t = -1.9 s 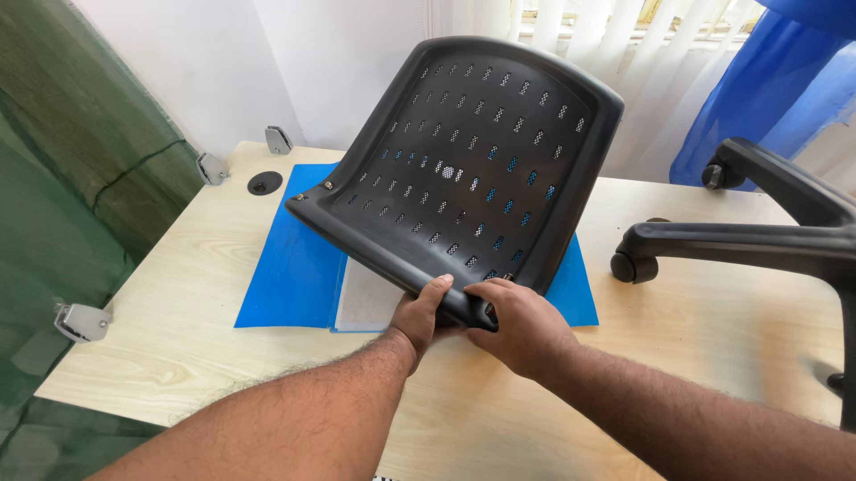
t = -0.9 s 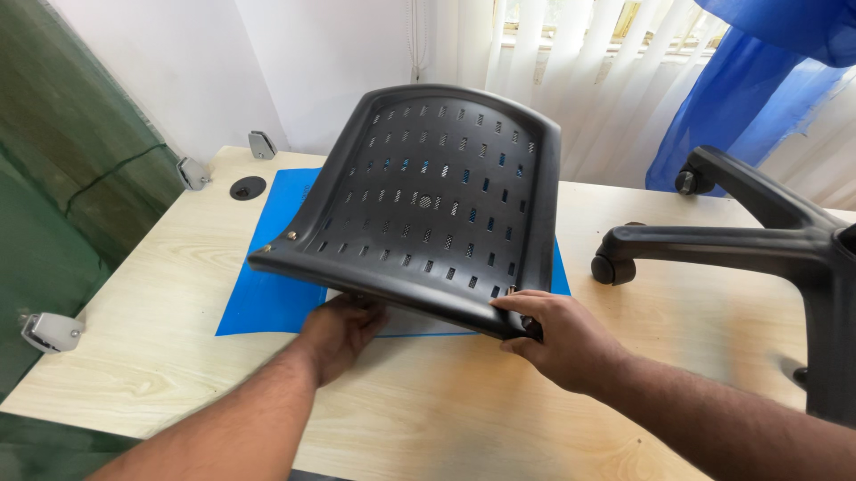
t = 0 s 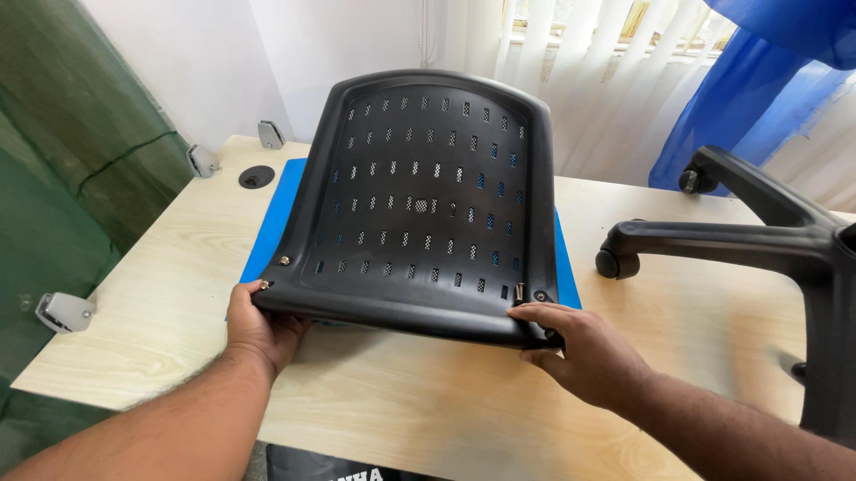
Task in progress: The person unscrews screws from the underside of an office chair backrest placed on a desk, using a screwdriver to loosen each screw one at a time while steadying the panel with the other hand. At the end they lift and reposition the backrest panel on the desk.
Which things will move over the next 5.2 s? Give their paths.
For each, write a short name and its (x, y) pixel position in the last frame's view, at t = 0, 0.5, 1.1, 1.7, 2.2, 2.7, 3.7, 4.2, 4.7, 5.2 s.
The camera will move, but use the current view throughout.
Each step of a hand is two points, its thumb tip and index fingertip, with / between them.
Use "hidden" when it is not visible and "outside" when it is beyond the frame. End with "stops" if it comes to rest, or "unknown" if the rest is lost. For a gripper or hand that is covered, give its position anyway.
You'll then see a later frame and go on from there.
black perforated chair backrest: (420, 207) (425, 211) (423, 210) (439, 202) (455, 205) (447, 209) (433, 217) (433, 217) (447, 234) (436, 216)
red and black screwdriver: hidden (613, 426) (598, 391) (632, 379) (685, 382) (608, 347) (420, 265) (424, 261) (450, 295) (466, 294)
left hand: (257, 279)/(286, 268) (261, 279)/(284, 273) (276, 283)/(292, 277) (289, 271)/(311, 282) (321, 282)/(321, 310) (319, 285)/(308, 293) (307, 302)/(314, 290) (323, 271)/(321, 257) (361, 231)/(338, 250) (350, 232)/(346, 231)
right hand: (521, 358)/(508, 311) (538, 316)/(568, 338) (549, 296)/(577, 328) (586, 291)/(603, 315) (607, 292)/(624, 320) (558, 268)/(556, 252) (424, 243)/(440, 235) (422, 243)/(441, 231) (464, 287)/(483, 270) (482, 291)/(500, 268)

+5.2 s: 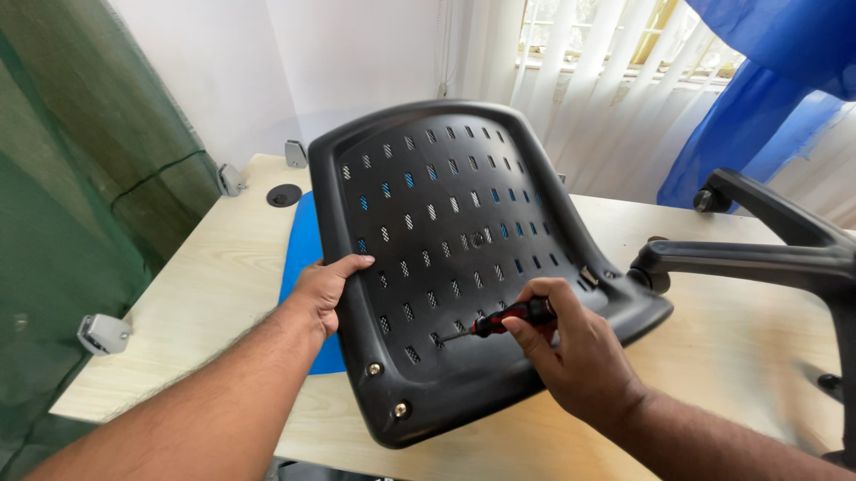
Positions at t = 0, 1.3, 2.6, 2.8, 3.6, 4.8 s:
black perforated chair backrest: (468, 249) (438, 253) (446, 260) (440, 258) (440, 248) (442, 245)
red and black screwdriver: (495, 323) (553, 279) (586, 307) stops
left hand: (370, 260)/(364, 258) (428, 310)/(401, 307) (464, 347)/(432, 326) (461, 347)/(436, 329) (456, 345)/(433, 335) (456, 342)/(433, 339)
right hand: (511, 321)/(528, 298) (575, 271)/(585, 256) (602, 278)/(604, 269) stops

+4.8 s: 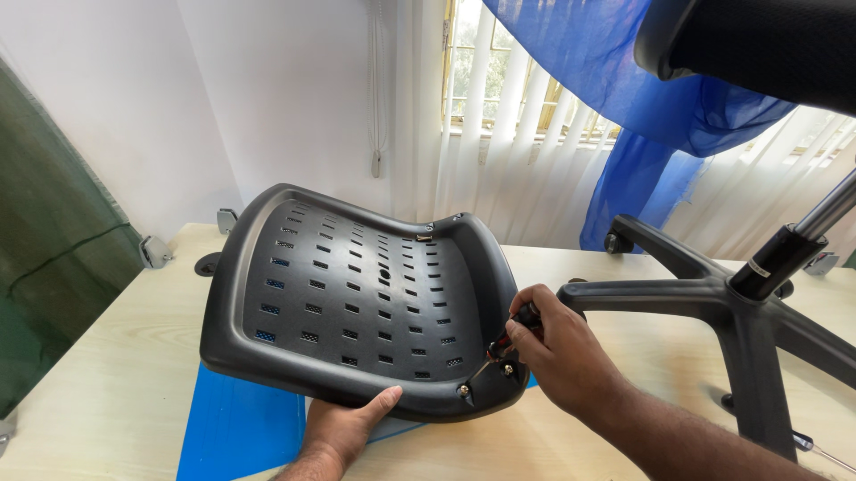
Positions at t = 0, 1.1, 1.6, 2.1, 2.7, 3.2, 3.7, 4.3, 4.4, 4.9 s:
red and black screwdriver: (503, 345) (494, 340) (486, 344) (487, 338) (478, 341) (481, 342) stops
right hand: (510, 321)/(516, 317) (515, 318)/(501, 295) (499, 309)/(490, 301) (504, 304)/(498, 290) (488, 303)/(484, 288) (493, 300)/(492, 293) (504, 300)/(500, 293) (504, 309)/(499, 296) (500, 310)/(497, 301) (503, 301)/(498, 290)

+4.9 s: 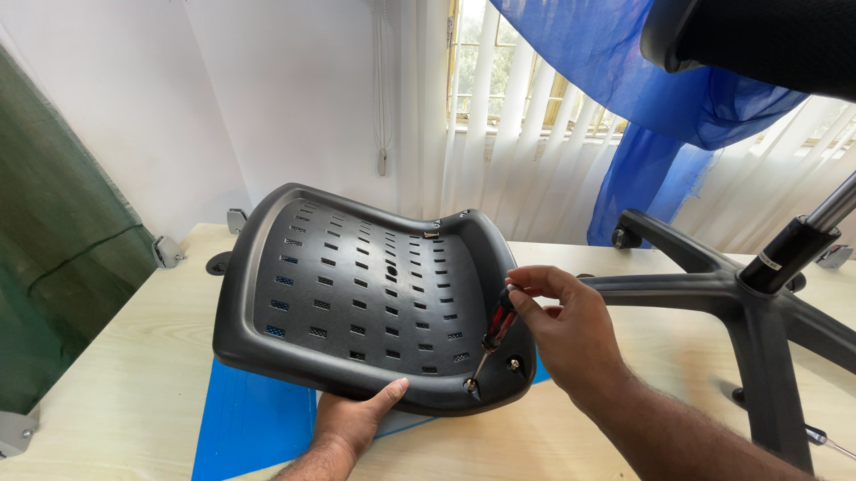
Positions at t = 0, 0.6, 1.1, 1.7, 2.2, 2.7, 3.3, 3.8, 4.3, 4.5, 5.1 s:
right hand: (513, 294)/(507, 283) (513, 293)/(507, 288) (513, 289)/(509, 286) (511, 294)/(512, 283) (509, 294)/(510, 284) (507, 294)/(508, 286) (511, 293)/(511, 282) (501, 305)/(512, 280) (499, 306)/(509, 284) (503, 301)/(510, 287) (507, 294)/(505, 285)

